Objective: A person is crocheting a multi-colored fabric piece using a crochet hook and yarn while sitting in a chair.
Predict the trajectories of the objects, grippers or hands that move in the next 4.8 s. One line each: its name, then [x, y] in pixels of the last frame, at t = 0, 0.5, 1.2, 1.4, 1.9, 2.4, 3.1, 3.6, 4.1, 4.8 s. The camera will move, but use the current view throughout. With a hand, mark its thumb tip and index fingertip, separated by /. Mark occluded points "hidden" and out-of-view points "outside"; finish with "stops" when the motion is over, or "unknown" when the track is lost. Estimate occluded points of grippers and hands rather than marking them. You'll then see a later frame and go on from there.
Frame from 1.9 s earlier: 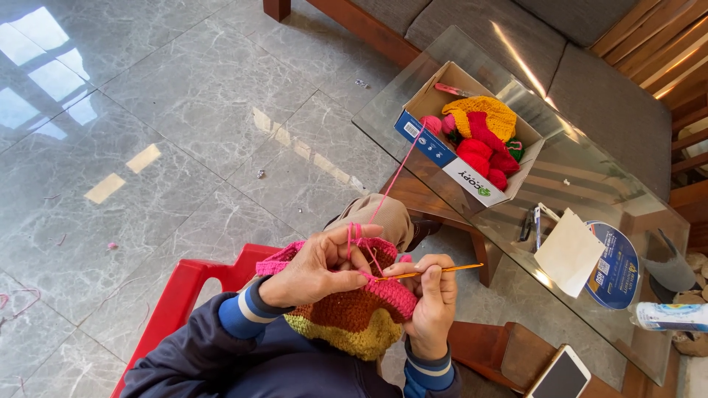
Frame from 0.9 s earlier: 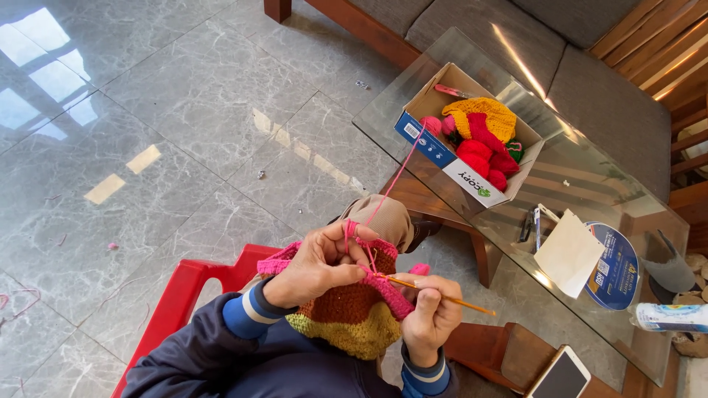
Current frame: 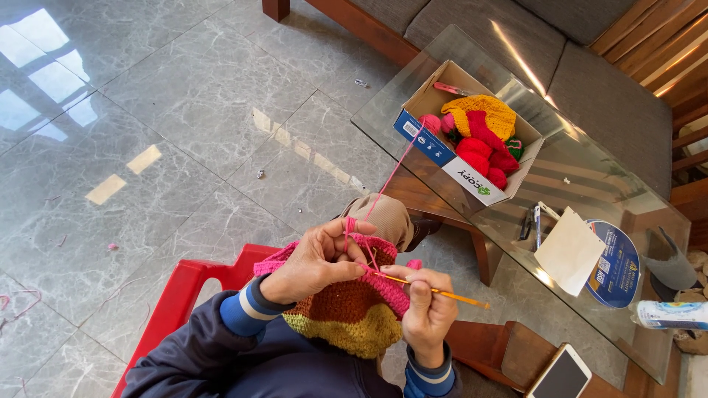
orange crochet hook: [433, 291] [420, 320] [432, 285] [422, 292] [433, 305] [409, 296] [432, 314] [408, 295] [420, 311] [442, 303]
left hand: [367, 268]/[375, 231] [365, 270]/[377, 239] [364, 251]/[360, 255] [370, 250]/[354, 239] [391, 307]/[373, 198] [387, 286]/[367, 200] [374, 283]/[376, 209] [387, 284]/[378, 213] [383, 283]/[392, 226] [370, 279]/[392, 254]
right hand: [419, 283]/[407, 276] [404, 312]/[402, 296] [431, 282]/[415, 283] [426, 289]/[407, 293] [428, 302]/[418, 288] [401, 293]/[397, 282] [422, 305]/[414, 292] [402, 287]/[400, 273] [417, 308]/[413, 294] [443, 298]/[429, 294]

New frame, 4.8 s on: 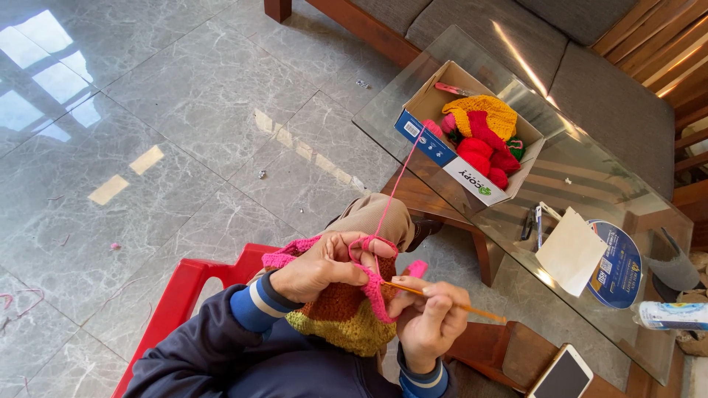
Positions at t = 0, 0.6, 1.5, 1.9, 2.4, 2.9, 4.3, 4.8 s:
orange crochet hook: [442, 302] [418, 267] [415, 255] [421, 254] [427, 273] [426, 280] [393, 289] [429, 295]
pink, brown and yellow crocheted piece: [343, 301] [341, 300] [351, 273] [346, 272] [339, 275] stops
left hand: [371, 278]/[393, 253] [379, 257]/[373, 269] [381, 249]/[380, 254] [385, 249]/[387, 258] [361, 244]/[365, 254] [364, 254]/[373, 211] [369, 262]/[371, 212] [371, 271]/[379, 222]
right hand: [443, 297]/[430, 293] [383, 279]/[391, 251] [435, 277]/[433, 267] [401, 251]/[394, 246] [411, 266]/[404, 257] [411, 276]/[403, 269] [382, 275]/[378, 269] [414, 285]/[406, 279]

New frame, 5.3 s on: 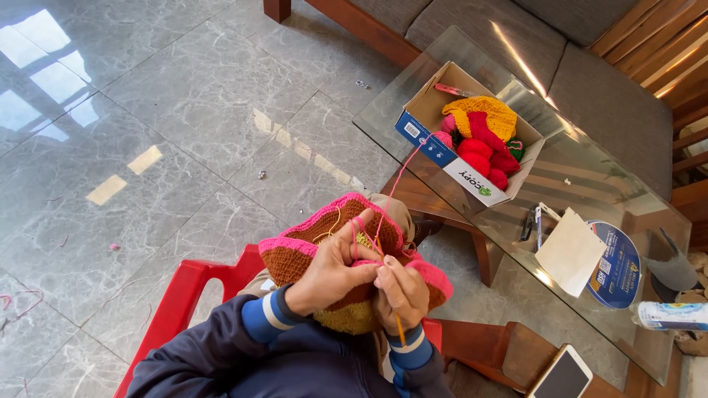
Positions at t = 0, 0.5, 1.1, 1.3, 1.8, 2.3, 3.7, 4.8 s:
orange crochet hook: [392, 296] [427, 302] [430, 293] [436, 285] [437, 295] [402, 299] [429, 277] [442, 297]
left hand: [384, 268]/[372, 211] [376, 267]/[382, 221] [384, 272]/[387, 220] [378, 259]/[384, 238] [385, 285]/[380, 202] [387, 276]/[382, 210] [365, 258]/[345, 258] [393, 285]/[394, 210]
right hand: [383, 279]/[384, 271] [413, 289]/[405, 278] [414, 282]/[405, 271] [423, 277]/[416, 269] [423, 291]/[416, 282] [395, 289]/[393, 282] [428, 274]/[415, 277] [426, 283]/[425, 273]

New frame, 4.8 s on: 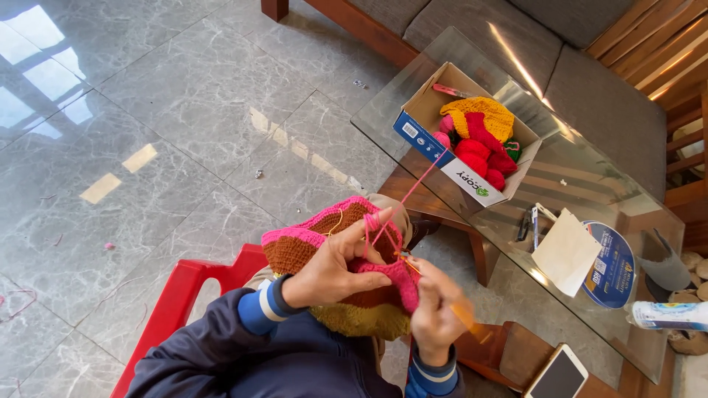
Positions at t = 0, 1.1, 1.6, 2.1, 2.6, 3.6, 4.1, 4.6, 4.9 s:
orange crochet hook: [440, 295] [431, 282] [437, 282] [395, 301] [420, 280] [411, 297] [436, 310] [406, 300] [430, 306]
left hand: [392, 283]/[392, 208] [388, 286]/[388, 214] [375, 273]/[385, 226] [380, 272]/[383, 224] [387, 276]/[390, 249] [393, 280]/[377, 208] [377, 274]/[389, 227] [394, 278]/[392, 221] [379, 274]/[394, 238]
right hand: [424, 281]/[424, 271] [426, 278]/[423, 267] [424, 276]/[415, 272] [385, 286]/[385, 280] [410, 273]/[401, 269] [399, 283]/[402, 274] [426, 293]/[418, 289] [397, 283]/[401, 273] [418, 293]/[416, 281]

